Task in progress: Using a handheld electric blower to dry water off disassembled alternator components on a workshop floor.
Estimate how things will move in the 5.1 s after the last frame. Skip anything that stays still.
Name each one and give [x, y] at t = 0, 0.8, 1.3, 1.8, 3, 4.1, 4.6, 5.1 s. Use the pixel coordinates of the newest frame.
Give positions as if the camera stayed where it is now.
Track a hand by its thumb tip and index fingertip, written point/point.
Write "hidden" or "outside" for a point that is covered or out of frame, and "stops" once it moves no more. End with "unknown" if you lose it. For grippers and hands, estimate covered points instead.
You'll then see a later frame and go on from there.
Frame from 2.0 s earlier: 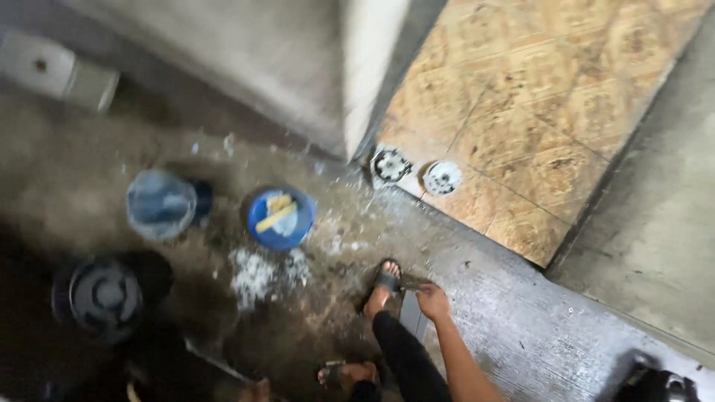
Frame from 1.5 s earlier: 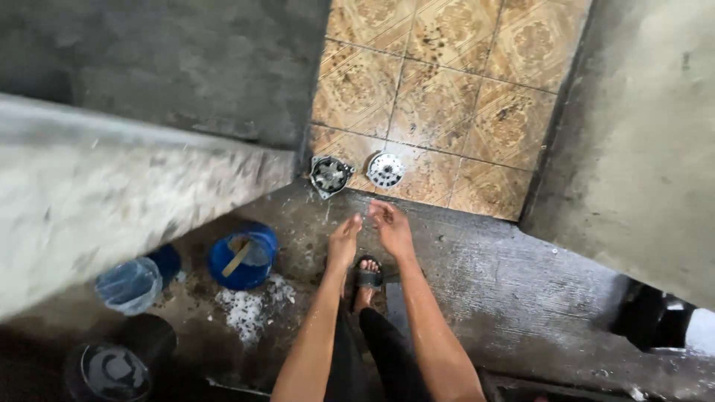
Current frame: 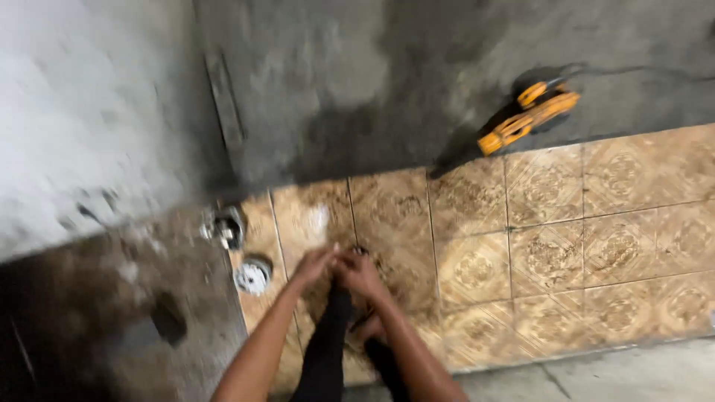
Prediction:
alternator front housing with rotor: [228, 229] [228, 229] [219, 223] [226, 232] [302, 186] [309, 181] stops
orange and black electric blower: [525, 121] [480, 150] [470, 159] [462, 168] [439, 197] [440, 202] [442, 201] [448, 190]
left hand: [338, 249]/[339, 252] [246, 243]/[243, 243] [226, 232]/[228, 235] [235, 232]/[238, 228] [305, 193]/[304, 185] [309, 198]/[291, 200] [308, 200]/[283, 178] [300, 195]/[284, 166]
right hand: [333, 261]/[330, 256] [480, 143]/[478, 140] unknown

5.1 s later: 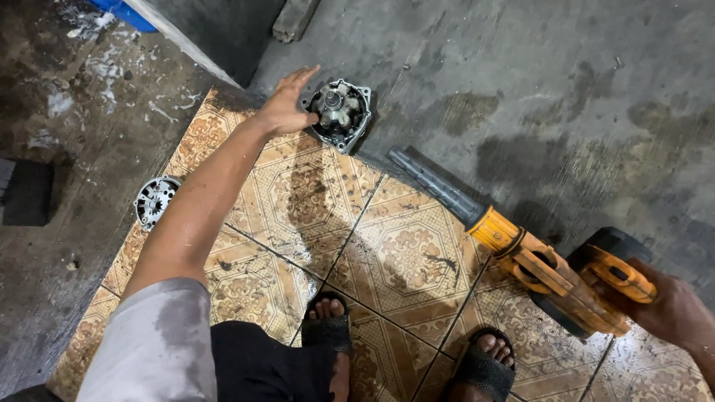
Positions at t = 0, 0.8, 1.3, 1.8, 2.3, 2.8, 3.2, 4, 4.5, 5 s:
alternator front housing with rotor: [338, 113] [342, 113] [344, 115] [345, 115] [344, 116] [344, 116] [346, 116] [354, 112] [354, 111] [355, 121]
orange and black electric blower: [542, 268] [531, 277] [539, 272] [542, 269] [527, 257] [489, 261] [495, 264] stops
left hand: [306, 122]/[317, 64] [336, 134]/[337, 74] [339, 133]/[344, 77] [340, 132]/[351, 93] [342, 136]/[357, 93] [351, 133]/[355, 90] [340, 137]/[359, 95] [373, 119]/[341, 114] [367, 120]/[348, 115] [350, 142]/[373, 94]
right hand: [605, 293]/[613, 265] [607, 297]/[611, 270] [605, 290]/[618, 276] [611, 293]/[623, 274] [595, 275]/[608, 257] [549, 286]/[568, 265] [549, 288]/[569, 269] [553, 294]/[570, 281] [556, 299]/[571, 283] [553, 299]/[575, 279]

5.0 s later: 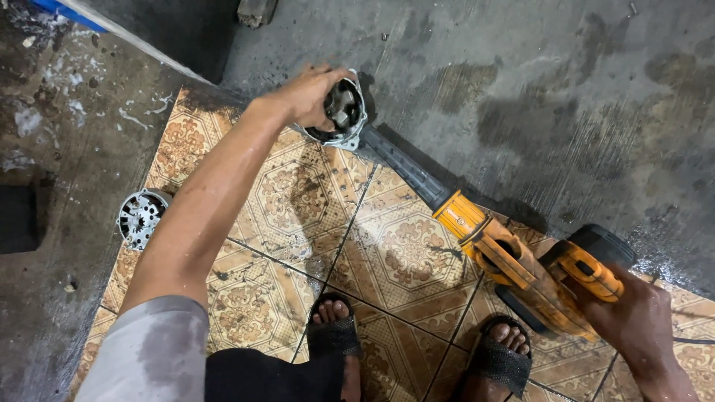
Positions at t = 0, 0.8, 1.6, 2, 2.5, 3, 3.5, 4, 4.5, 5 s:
alternator front housing with rotor: [337, 111] [334, 113] [346, 124] [346, 117] [345, 117] [347, 120] [338, 122] stops
orange and black electric blower: [503, 256] [506, 266] [506, 267] [507, 264] [501, 266] [503, 267] [503, 276] [510, 274] [512, 274] [519, 270]
left hand: [335, 135]/[355, 78] [352, 115]/[330, 78] [342, 141]/[362, 82] [363, 127]/[341, 89] [359, 139]/[332, 87] [360, 136]/[335, 84] [310, 139]/[368, 97] [345, 149]/[341, 92] [343, 147]/[341, 89] [350, 145]/[342, 91]
right hand: [569, 288]/[593, 263] [573, 294]/[591, 277] [573, 304]/[589, 278] [570, 303]/[595, 275] [568, 305]/[587, 279] [573, 305]/[591, 278] [574, 311]/[588, 285] [582, 305]/[600, 279] [583, 302]/[600, 283] [582, 299]/[602, 282]

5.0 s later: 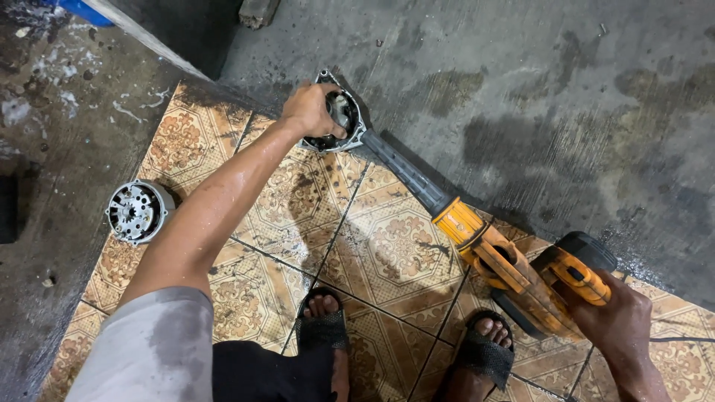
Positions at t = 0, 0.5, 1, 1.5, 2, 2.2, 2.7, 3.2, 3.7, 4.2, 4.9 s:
alternator front housing with rotor: [333, 114] [333, 126] [333, 118] [345, 112] [346, 114] [346, 114] [357, 87] [360, 93] [357, 78] stops
orange and black electric blower: [503, 264] [494, 265] [497, 266] [505, 266] [509, 268] [505, 268] [518, 265] [504, 265] [513, 258] [504, 254] [507, 246]
left hand: [344, 140]/[338, 89] [340, 148]/[347, 119] [344, 143]/[341, 94] [360, 100]/[316, 106] [325, 125]/[370, 105] [325, 127]/[364, 96] [374, 94]/[336, 85] [347, 113]/[373, 67] [382, 67]/[334, 59] [317, 52]/[317, 75] [312, 54]/[312, 73]
right hand: [561, 289]/[579, 274] [558, 294]/[574, 269] [562, 296]/[577, 277] [563, 291]/[585, 275] [571, 294]/[587, 279] [568, 294]/[586, 277] [579, 296]/[590, 281] [564, 289]/[585, 278] [572, 285]/[585, 276] [566, 286]/[587, 271] [562, 279]/[587, 269]

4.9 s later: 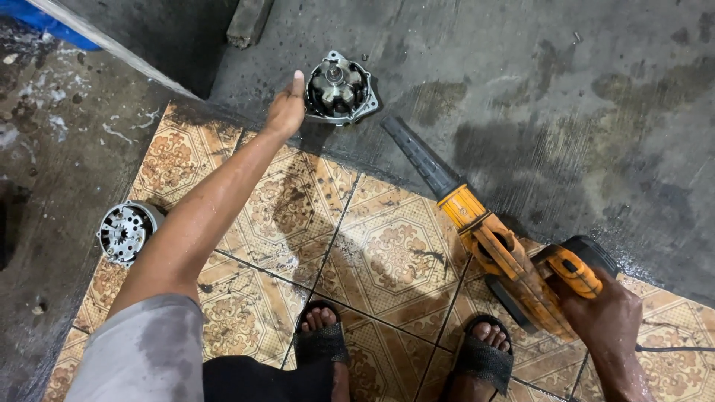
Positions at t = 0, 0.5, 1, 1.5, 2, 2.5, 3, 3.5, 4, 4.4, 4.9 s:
left hand: [298, 71]/[299, 89] [280, 62]/[284, 80] [251, 57]/[260, 77] [256, 59]/[265, 81] [264, 62]/[268, 83] [311, 72]/[306, 66] [319, 84]/[314, 76] [321, 90]/[317, 80] [320, 91]/[313, 80] [314, 90]/[305, 80] [325, 88]/[306, 72]

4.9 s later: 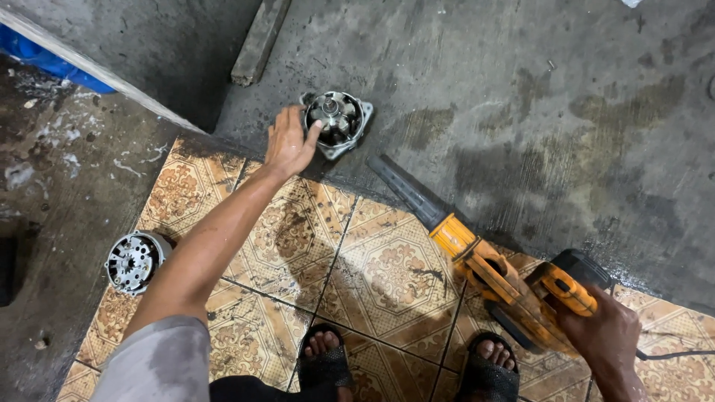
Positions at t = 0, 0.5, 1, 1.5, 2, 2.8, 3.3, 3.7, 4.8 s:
alternator front housing with rotor: [335, 122] [342, 121] [343, 122] [345, 122] [336, 109] [325, 101] [321, 103] stops
orange and black electric blower: [492, 274] [496, 262] [490, 263] [494, 266] [496, 259] [487, 214] [484, 215] [480, 222] [470, 213]
left hand: [320, 121]/[303, 107] [341, 98]/[323, 74] [356, 104]/[344, 90] [357, 106]/[347, 92] [322, 71]/[325, 81] [314, 70]/[311, 76] [305, 73]/[304, 79] [304, 65]/[298, 77] [300, 65]/[281, 76]
right hand: [551, 301]/[574, 286] [547, 284]/[569, 268] [552, 286]/[570, 265] [553, 286]/[569, 272] [556, 278]/[569, 261] [539, 227]/[556, 209] [540, 226]/[552, 215] [540, 228]/[549, 215] [527, 223]/[546, 204]

